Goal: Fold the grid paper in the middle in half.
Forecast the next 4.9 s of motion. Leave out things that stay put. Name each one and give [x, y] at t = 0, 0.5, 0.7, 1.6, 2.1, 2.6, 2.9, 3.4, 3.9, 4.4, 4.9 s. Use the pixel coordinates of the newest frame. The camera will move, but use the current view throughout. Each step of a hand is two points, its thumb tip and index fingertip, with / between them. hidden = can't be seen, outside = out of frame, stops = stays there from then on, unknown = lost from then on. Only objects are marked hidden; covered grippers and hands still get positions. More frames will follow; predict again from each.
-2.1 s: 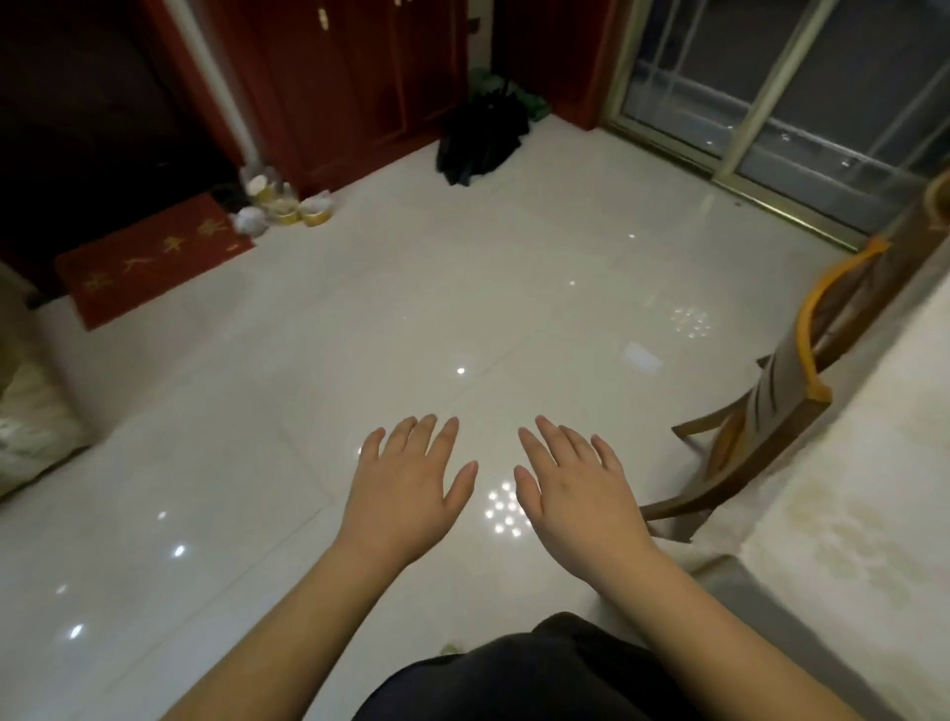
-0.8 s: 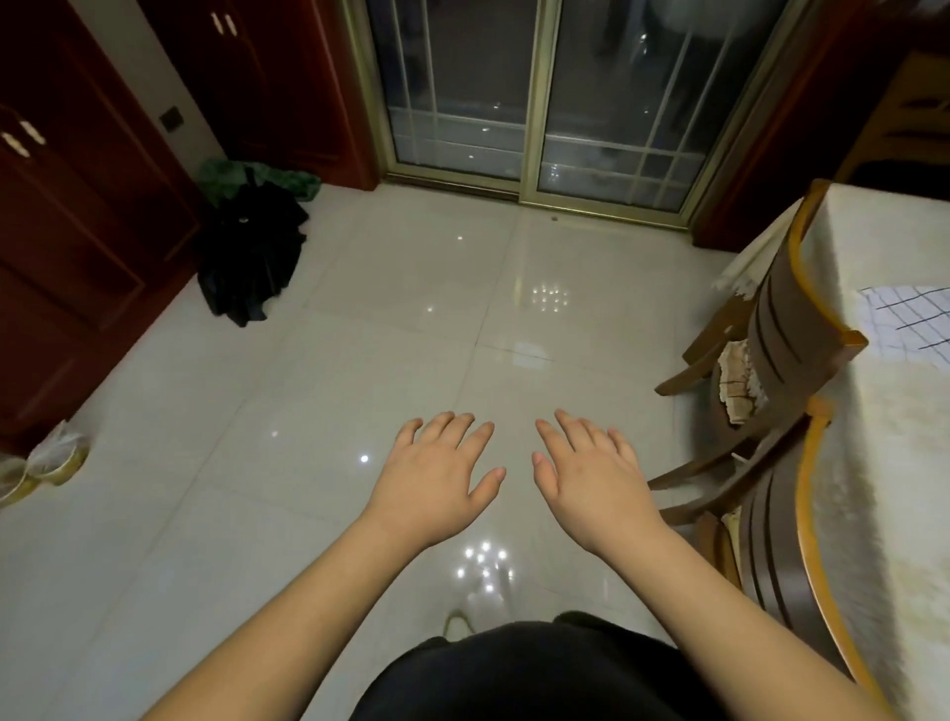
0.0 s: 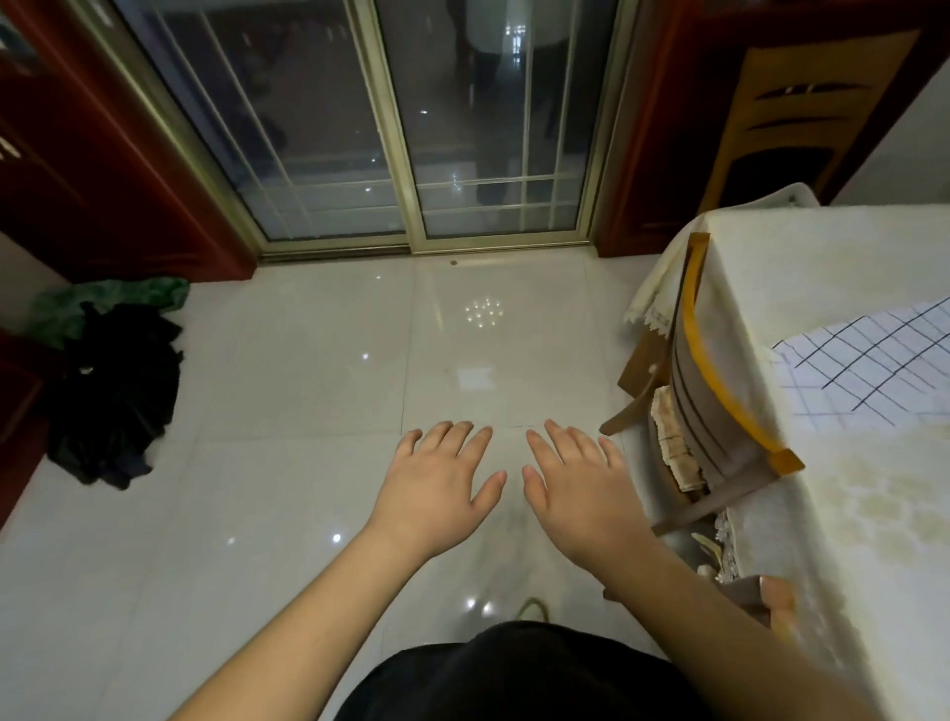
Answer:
white paper with black grid lines: [861, 364] [861, 364] [861, 364] [861, 364] [861, 364] [861, 364] [861, 364] [895, 354] [934, 269] outside outside
left hand: [501, 471]/[487, 425] [588, 335]/[577, 314] [610, 285]/[610, 271] [810, 240]/[823, 246] [873, 269]/[905, 271] [872, 297]/[906, 298] [873, 297]/[899, 300] [848, 282]/[874, 289] [911, 258]/outside outside [945, 220]/[936, 232]
right hand: [529, 462]/[527, 422] [618, 339]/[625, 339] [638, 299]/[646, 304] [827, 253]/[840, 277] [870, 298]/[904, 314] [918, 338]/outside [944, 358]/outside outside outside outside outside

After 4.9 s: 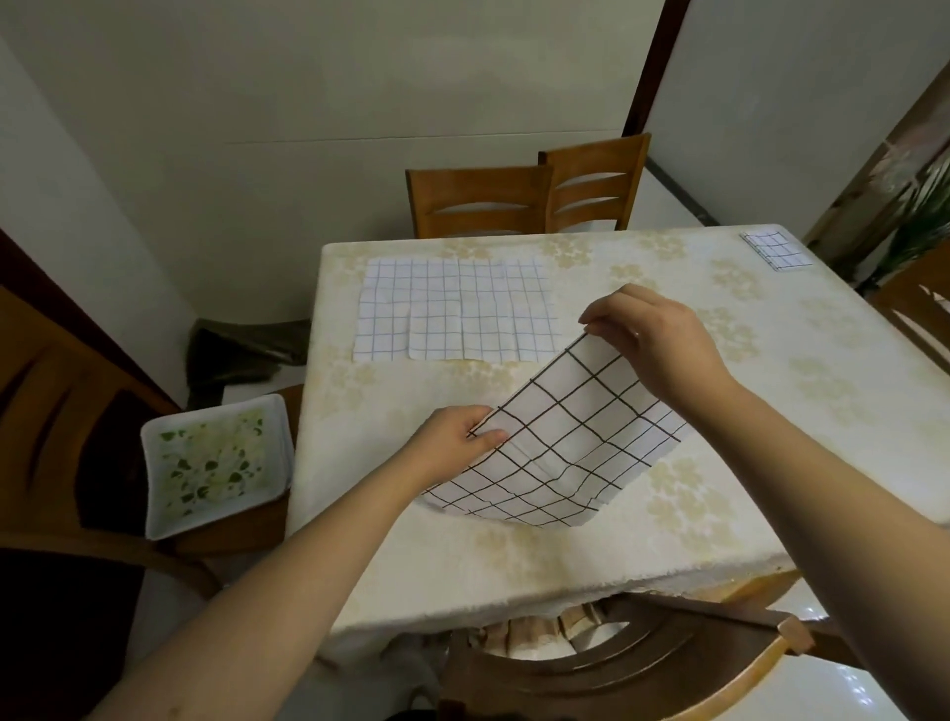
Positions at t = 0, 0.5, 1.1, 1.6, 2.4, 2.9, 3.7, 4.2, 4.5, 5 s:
white paper with black grid lines: [561, 439] [538, 471] [472, 492] [442, 497] [437, 503] [427, 503] [433, 510] [469, 510] [472, 513] [465, 518]
left hand: [506, 431]/[500, 433] [485, 447]/[481, 459] [415, 498]/[417, 504] [373, 507]/[373, 511] [377, 477]/[368, 468] [380, 457]/[387, 440] [360, 468]/[363, 464] [397, 456]/[407, 463] [413, 480]/[407, 491] [408, 503]/[392, 502]
right hand: [594, 325]/[589, 317] [604, 341]/[602, 324] [461, 493]/[461, 464] [410, 524]/[406, 487] [512, 501]/[521, 475] [507, 483]/[514, 470] [506, 471]/[509, 468] [528, 468]/[526, 470] [532, 474]/[539, 452] [437, 507]/[446, 470]

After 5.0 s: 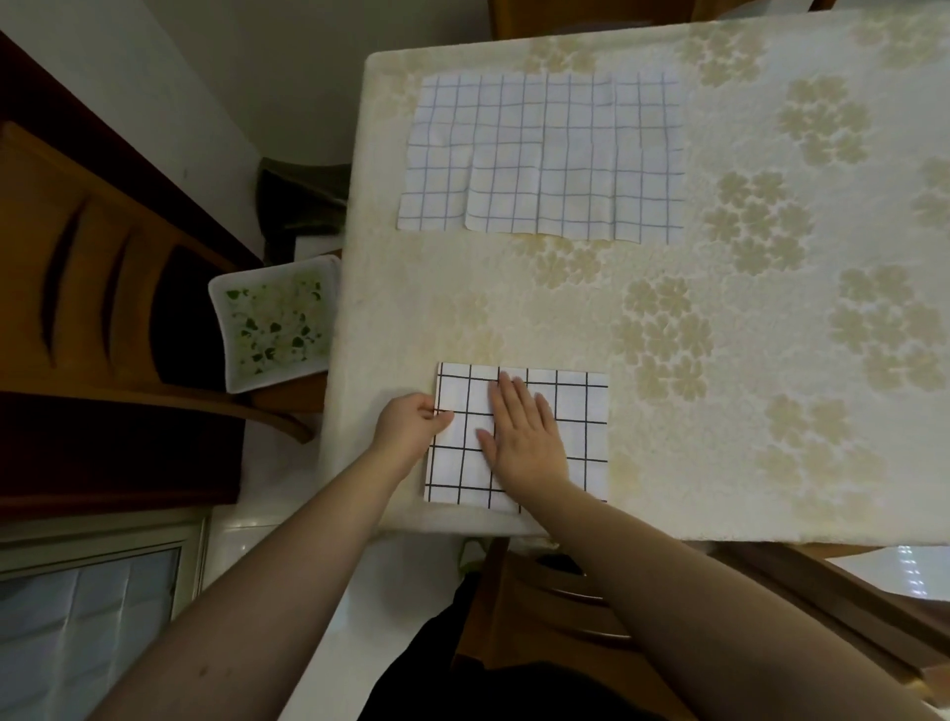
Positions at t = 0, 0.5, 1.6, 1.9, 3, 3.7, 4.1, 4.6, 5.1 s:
white paper with black grid lines: [517, 436] [519, 440] [539, 443] [569, 445] [564, 463] [489, 433] [485, 435] [481, 430] [447, 432]
left hand: [452, 413]/[436, 406] [441, 416]/[437, 417] [490, 428]/[490, 433] [580, 425]/[573, 429] [545, 395]/[536, 388] [428, 434]/[427, 426] [434, 425]/[435, 418] [444, 398]/[453, 389] [382, 390]/[395, 382]
right hand: [483, 425]/[498, 380] [581, 428]/[608, 386] [553, 478]/[539, 453] [620, 449]/[598, 439] [614, 495]/[618, 496] [439, 430]/[458, 394] [505, 456]/[537, 418] [529, 433]/[597, 410] [512, 447]/[506, 450]

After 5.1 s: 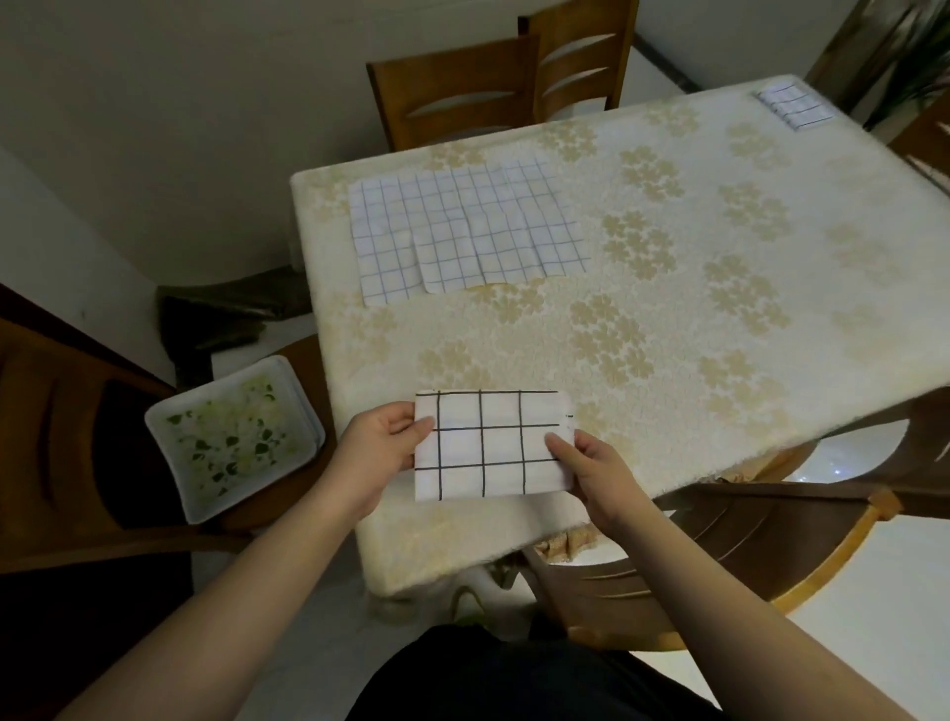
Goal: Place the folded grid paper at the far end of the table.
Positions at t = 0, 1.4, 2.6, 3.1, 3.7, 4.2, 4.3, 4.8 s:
white paper with black grid lines: [493, 443] outside outside outside outside outside outside outside
left hand: [432, 422]/[441, 412] outside outside outside outside outside outside outside
right hand: [548, 439]/[538, 448] outside outside outside outside outside outside outside

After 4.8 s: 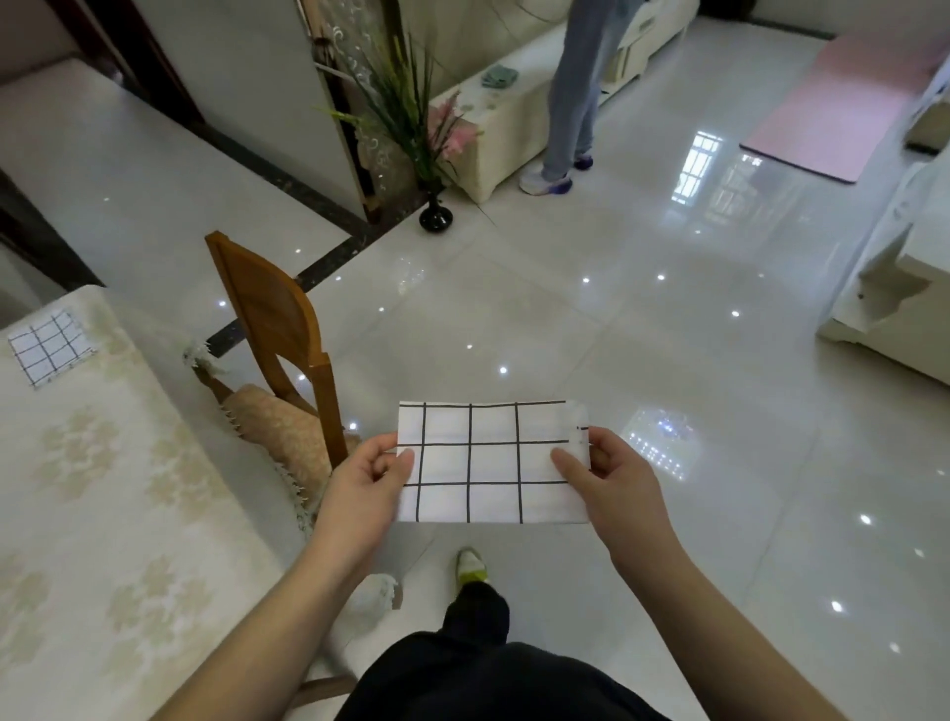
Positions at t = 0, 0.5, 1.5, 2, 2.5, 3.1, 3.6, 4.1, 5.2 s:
white paper with black grid lines: [491, 462] [437, 306] [359, 147] [250, 134] [187, 136] [110, 148] [58, 216] [36, 294] [29, 331]
left hand: [413, 449]/[414, 430] [373, 311]/[364, 295] [318, 165]/[304, 164] [214, 159]/[201, 162] [162, 163]/[157, 163] [104, 178]/[95, 178] [66, 252]/[58, 262] [43, 326]/[44, 337] [42, 345]/[13, 369]
right hand: [557, 453]/[558, 435] [488, 294]/[487, 281] [387, 126]/[382, 122] [271, 111]/[264, 104] [198, 117]/[190, 115] [109, 136]/[99, 139] [45, 198]/[32, 204] [26, 285]/[21, 285] [26, 329]/[12, 352]

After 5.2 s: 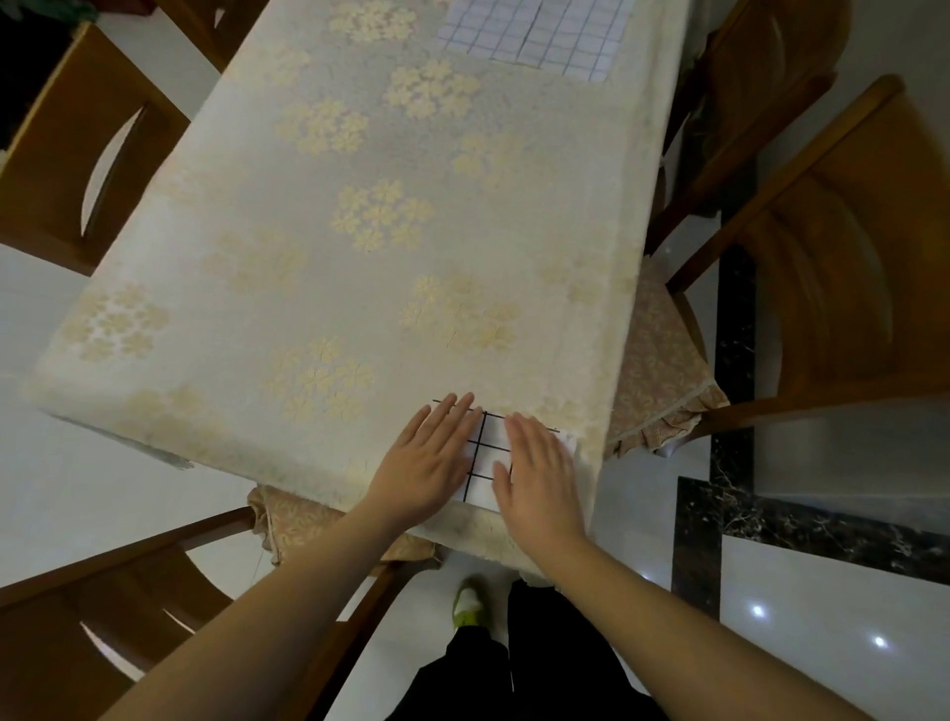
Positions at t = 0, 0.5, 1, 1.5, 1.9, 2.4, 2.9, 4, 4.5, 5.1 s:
left hand: [469, 453]/[471, 408] [469, 466]/[453, 410] [457, 449]/[444, 392] [309, 564]/[286, 518] outside outside outside outside outside outside
right hand: [501, 460]/[510, 424] [504, 474]/[539, 433] [513, 460]/[532, 407] [387, 524]/[385, 470] outside/[199, 664] outside outside outside outside outside

